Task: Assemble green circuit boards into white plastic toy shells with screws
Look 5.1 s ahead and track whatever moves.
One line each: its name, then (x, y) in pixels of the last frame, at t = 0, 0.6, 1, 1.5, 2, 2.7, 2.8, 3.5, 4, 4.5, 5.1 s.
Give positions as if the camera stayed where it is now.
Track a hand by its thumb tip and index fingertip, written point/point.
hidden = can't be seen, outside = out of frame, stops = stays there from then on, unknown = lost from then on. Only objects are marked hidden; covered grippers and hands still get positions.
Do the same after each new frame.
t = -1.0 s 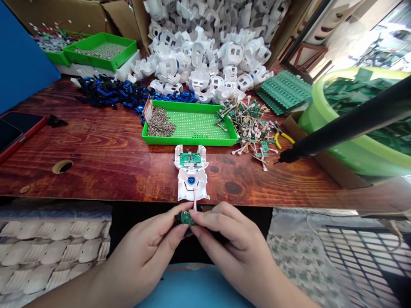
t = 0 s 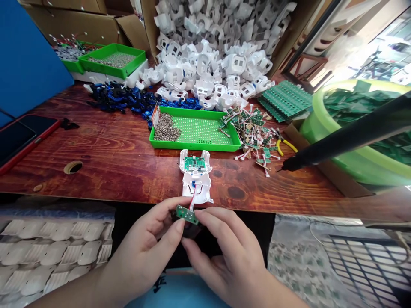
white plastic toy shell: (196, 176) (196, 176) (196, 176) (195, 178) (188, 188) (196, 204) (197, 206) (201, 206) (194, 204) (197, 212) (193, 207)
small green circuit board on black mount: (187, 216) (194, 210) (198, 181) (198, 188) (185, 199) (190, 221) (190, 222) (195, 223) (192, 219) (196, 226) (190, 216)
left hand: (185, 218)/(194, 201) (174, 225)/(183, 194) (191, 204)/(181, 183) (203, 205)/(196, 184) (190, 198)/(192, 183) (189, 221)/(195, 197) (191, 225)/(198, 198) (189, 226)/(198, 198) (187, 218)/(192, 194) (192, 225)/(198, 207) (197, 214)/(199, 193)
right hand: (193, 239)/(195, 216) (204, 225)/(203, 202) (207, 193)/(204, 175) (204, 198)/(196, 185) (195, 213)/(191, 200) (200, 221)/(199, 208) (201, 221)/(201, 208) (202, 222)/(201, 212) (208, 222)/(204, 224) (205, 230)/(205, 224) (200, 217)/(198, 212)

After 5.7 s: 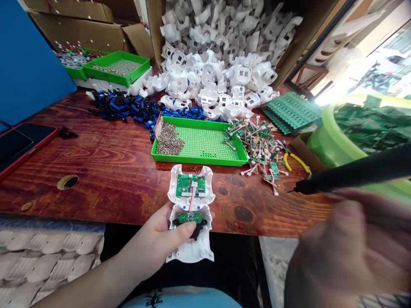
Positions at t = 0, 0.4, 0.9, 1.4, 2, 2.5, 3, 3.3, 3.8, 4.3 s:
white plastic toy shell: (191, 210) (186, 190) (186, 190) (185, 189) (187, 193) (187, 195) (187, 196) (185, 197) (187, 195) (186, 193)
small green circuit board on black mount: (190, 218) (186, 197) (186, 196) (186, 196) (187, 200) (186, 201) (186, 202) (184, 202) (186, 200) (185, 198)
black electric screwdriver: (366, 170) (400, 154) (293, 58) (270, 78) (300, 79) (252, 87) (242, 92) (242, 96) (301, 85) (274, 79)
left hand: (200, 219)/(202, 208) (194, 193)/(195, 187) (194, 191)/(193, 184) (194, 191)/(193, 186) (195, 194)/(193, 188) unknown

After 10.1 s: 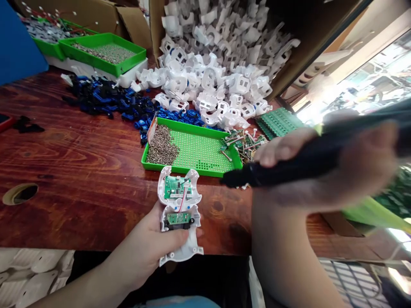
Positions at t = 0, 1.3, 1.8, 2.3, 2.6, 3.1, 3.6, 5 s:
white plastic toy shell: (180, 211) (195, 224) (204, 226) (204, 228) (203, 227) (202, 223) (199, 220) (191, 212)
small green circuit board on black mount: (179, 219) (192, 232) (203, 234) (203, 236) (201, 236) (199, 231) (197, 227) (189, 223)
black electric screwdriver: hidden (347, 127) hidden hidden (330, 143) (337, 115) (308, 106) (304, 181)
left hand: (198, 227)/(191, 206) (207, 239)/(203, 211) (220, 241)/(215, 217) (221, 242)/(216, 216) (221, 241)/(213, 214) (215, 247)/(211, 215) (212, 244)/(210, 214) (208, 233)/(203, 199)

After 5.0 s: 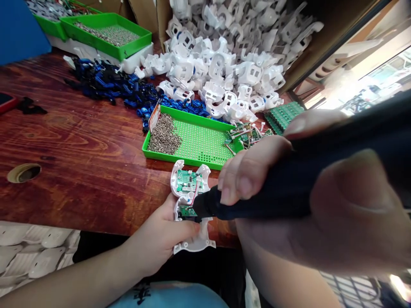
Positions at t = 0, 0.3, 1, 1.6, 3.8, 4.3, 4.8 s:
white plastic toy shell: (190, 202) (187, 202) (191, 204) (192, 206) (191, 200) (189, 200) (182, 196)
small green circuit board on black mount: (187, 212) (184, 211) (189, 213) (191, 213) (182, 213) (180, 213) (179, 209)
black electric screwdriver: (324, 167) hidden (376, 145) (329, 97) hidden hidden hidden
left hand: (206, 224)/(203, 190) (203, 225)/(201, 189) (205, 225)/(202, 199) (207, 224)/(202, 200) (211, 235)/(207, 191) (207, 235)/(206, 193) (207, 214)/(198, 178)

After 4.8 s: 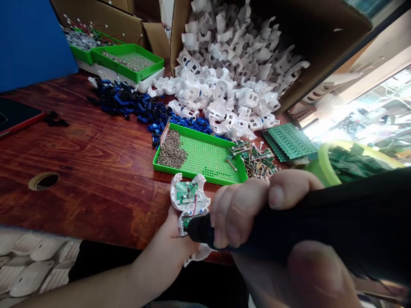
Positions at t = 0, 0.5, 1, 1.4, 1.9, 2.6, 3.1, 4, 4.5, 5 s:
white plastic toy shell: (189, 210) (193, 222) (189, 294) (199, 295) outside outside outside outside outside outside
small green circuit board on black mount: (186, 222) (193, 233) outside outside outside hidden hidden hidden hidden hidden
left hand: (213, 229)/(204, 193) (209, 243)/(204, 209) outside/(200, 274) outside/(209, 275) outside/(212, 261) outside/(222, 286) unknown

